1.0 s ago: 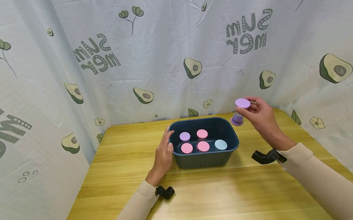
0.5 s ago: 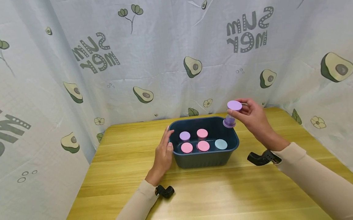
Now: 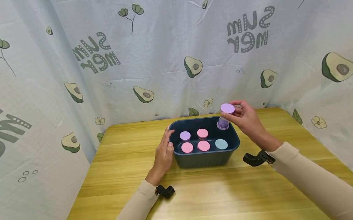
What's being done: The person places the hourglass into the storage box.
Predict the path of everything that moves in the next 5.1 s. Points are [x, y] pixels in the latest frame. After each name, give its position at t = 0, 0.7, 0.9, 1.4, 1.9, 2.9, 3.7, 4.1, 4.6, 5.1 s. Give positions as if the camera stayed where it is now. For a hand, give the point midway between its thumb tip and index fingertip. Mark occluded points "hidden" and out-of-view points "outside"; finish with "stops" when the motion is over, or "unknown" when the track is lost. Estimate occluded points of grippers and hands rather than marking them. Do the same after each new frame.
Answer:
purple hourglass: [225, 117] [220, 122] [219, 124] [219, 125] [217, 129] [216, 134] stops
right hand: [234, 110] [228, 115] [227, 117] [225, 120] [224, 126] [224, 131] stops

